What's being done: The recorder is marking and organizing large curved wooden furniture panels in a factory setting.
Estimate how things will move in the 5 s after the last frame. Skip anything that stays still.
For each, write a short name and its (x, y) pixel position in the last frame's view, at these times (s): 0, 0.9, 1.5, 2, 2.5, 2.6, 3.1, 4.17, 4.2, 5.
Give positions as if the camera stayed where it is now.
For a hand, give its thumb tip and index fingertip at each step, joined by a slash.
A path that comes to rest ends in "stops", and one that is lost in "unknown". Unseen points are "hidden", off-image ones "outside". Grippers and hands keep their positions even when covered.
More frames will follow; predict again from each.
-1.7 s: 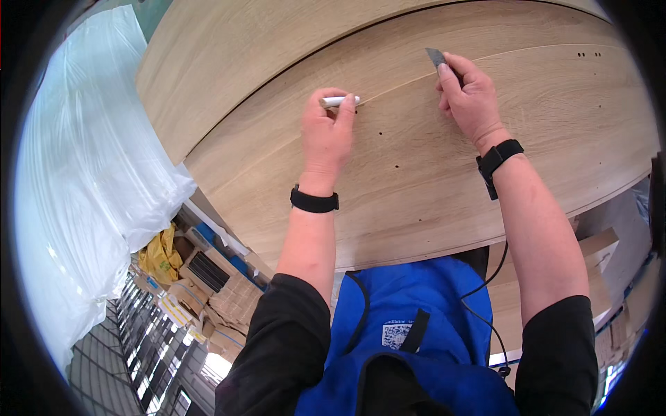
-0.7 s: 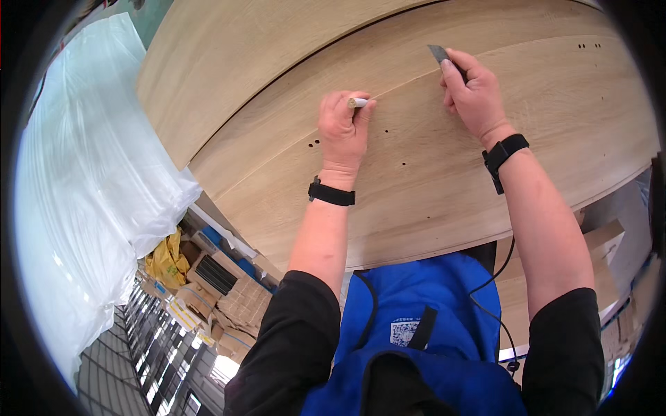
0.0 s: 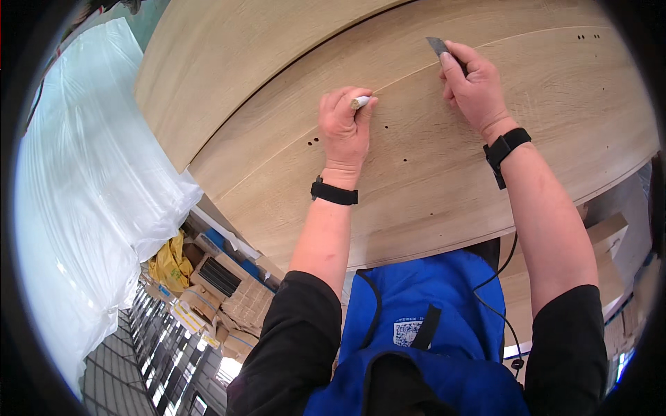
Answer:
white marker stick: (360, 102) (357, 101) (352, 102) (349, 104) (355, 97) (361, 100) (344, 109) (380, 146) stops
gray metal scraper blade: (440, 49) (435, 48) (440, 49) (440, 48) (436, 47) (441, 47) (439, 49) (424, 90) (419, 90) (386, 98)
left hand: (375, 100)/(367, 94) (372, 96)/(366, 92) (367, 99)/(364, 96) (365, 100)/(359, 97) (373, 96)/(366, 91) (375, 98)/(367, 93) (365, 105)/(358, 100) (380, 157)/(388, 135) (382, 163)/(387, 138) (390, 165)/(379, 141)
right hand: (442, 56)/(435, 49) (438, 58)/(433, 50) (442, 57)/(435, 50) (442, 55)/(435, 49) (440, 54)/(434, 50) (442, 53)/(436, 49) (442, 54)/(435, 49) (443, 99)/(426, 86) (441, 101)/(423, 90) (406, 112)/(391, 97)

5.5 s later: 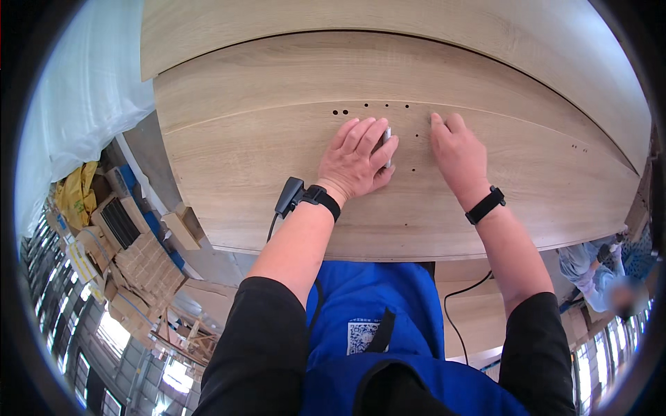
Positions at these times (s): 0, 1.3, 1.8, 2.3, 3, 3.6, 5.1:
white marker stick: (387, 147) (389, 143) (389, 143) (392, 142) (338, 120) (347, 121) (349, 120)
gray metal scraper blade: (430, 118) (428, 102) (439, 97) (449, 86) (434, 118) (451, 115) hidden
left hand: (387, 166)/(397, 140) (388, 165)/(398, 141) (387, 165)/(397, 141) (390, 165)/(399, 140) (365, 142)/(350, 111) (363, 139)/(353, 109) (362, 137)/(351, 107)
right hand: (440, 138)/(434, 118) (426, 77)/(414, 59) (437, 74)/(422, 57) (442, 66)/(436, 53) (430, 128)/(436, 118) (444, 121)/(446, 124) (435, 130)/(439, 117)

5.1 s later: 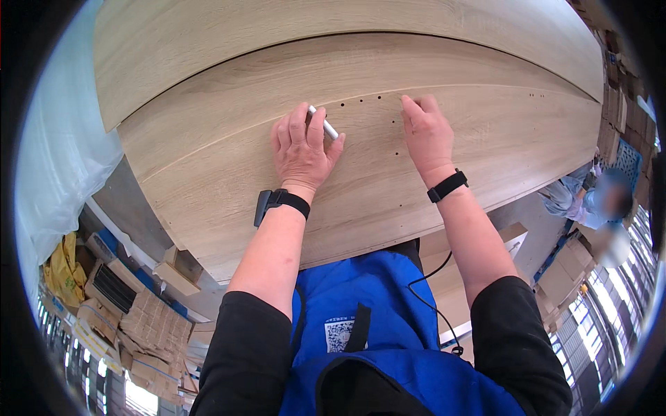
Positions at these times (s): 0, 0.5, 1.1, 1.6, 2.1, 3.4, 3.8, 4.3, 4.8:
white marker stick: (325, 123) (322, 123) (321, 123) (320, 123) (319, 124) (321, 118) (321, 118) (321, 118) (324, 109)
gray metal scraper blade: hidden (398, 85) hidden hidden (437, 78) (431, 81) (432, 80) (436, 82) (442, 82)
left hand: (339, 136)/(324, 110) (337, 137)/(322, 110) (332, 135)/(320, 109) (331, 135)/(320, 109) (331, 136)/(321, 110) (376, 115)/(385, 98) (376, 118)/(380, 96) (390, 162)/(371, 124) (346, 115)/(313, 92)
right hand: (403, 113)/(405, 100) (400, 79)/(405, 78) (386, 86)/(390, 79) (384, 88)/(392, 82) (432, 78)/(436, 68) (433, 80)/(437, 70) (435, 79)/(437, 69) (437, 81)/(439, 69) (446, 80)/(448, 67)

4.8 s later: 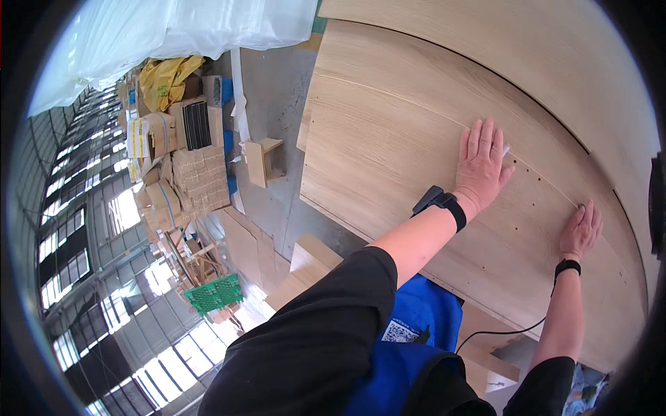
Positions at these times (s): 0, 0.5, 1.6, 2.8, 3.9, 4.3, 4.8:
white marker stick: (505, 152) (432, 113) (346, 122) (348, 115) (347, 116) (347, 118) (309, 89)
gray metal scraper blade: (580, 207) (585, 215) (515, 124) hidden hidden (391, 63) (403, 81)
left hand: (510, 170)/(504, 133) (431, 117)/(425, 100) (357, 125)/(346, 120) (369, 122)/(357, 116) (368, 123)/(356, 116) (366, 123)/(356, 117) (327, 94)/(319, 85)
right hand: (583, 208)/(591, 200) (585, 220)/(592, 212) (514, 122)/(518, 126) (336, 51)/(354, 50) (335, 61)/(350, 57) (385, 65)/(392, 53) (403, 87)/(405, 72)

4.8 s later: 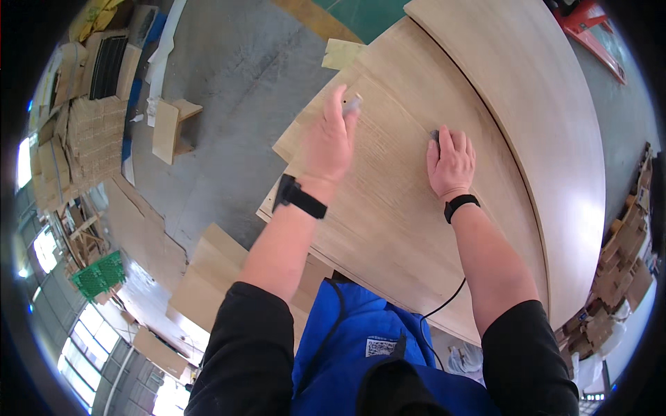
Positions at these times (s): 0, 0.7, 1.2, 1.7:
white marker stick: (352, 105) (350, 91) (349, 82) (346, 86)
left hand: (359, 116)/(356, 100) (350, 77)/(355, 75) (341, 84)/(347, 81) (341, 88)/(348, 77)

